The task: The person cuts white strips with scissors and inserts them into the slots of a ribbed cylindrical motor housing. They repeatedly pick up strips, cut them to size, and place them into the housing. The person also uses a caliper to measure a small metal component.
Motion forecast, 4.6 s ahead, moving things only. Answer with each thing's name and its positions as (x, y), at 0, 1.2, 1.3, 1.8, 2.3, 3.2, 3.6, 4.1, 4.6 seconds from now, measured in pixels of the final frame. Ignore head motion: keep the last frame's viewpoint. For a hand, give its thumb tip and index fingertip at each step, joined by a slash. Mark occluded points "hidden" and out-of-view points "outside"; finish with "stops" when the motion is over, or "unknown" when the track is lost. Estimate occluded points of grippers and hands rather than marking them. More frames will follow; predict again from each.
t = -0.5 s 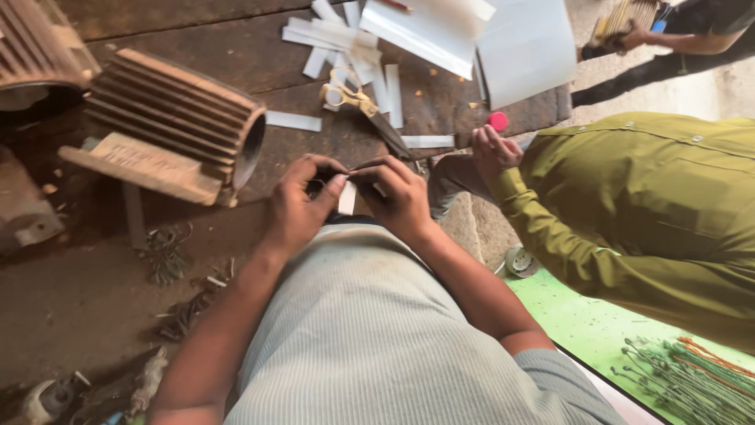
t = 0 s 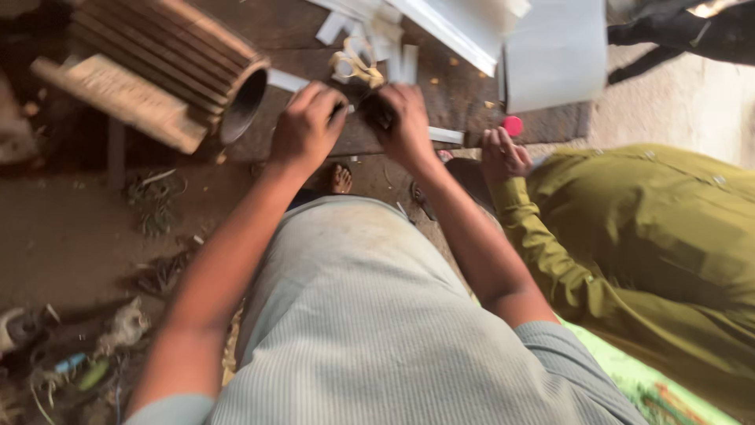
brass-handled scissors: (370, 78) (361, 94) (369, 84) (383, 104) (394, 103) (364, 120) (370, 74) (355, 93) (367, 69)
white insulation strip: (350, 109) (310, 108) (309, 106) (355, 118) (365, 130) (320, 118) (316, 83) (309, 85) hidden
left hand: (340, 111)/(338, 106) (347, 125)/(350, 119) (346, 118)/(356, 110) (370, 155)/(357, 143) (364, 111)/(360, 107) (345, 151)/(348, 132) (346, 130)/(353, 110) (344, 112)/(346, 107) (325, 92)/(337, 74)
right hand: (362, 115)/(373, 89) (365, 98)/(363, 88) (359, 93)/(370, 92) (369, 112)/(370, 104) (376, 109)/(377, 100) (371, 137)/(366, 104) (355, 79)/(358, 69) (359, 81)/(355, 68) (358, 101)/(367, 71)

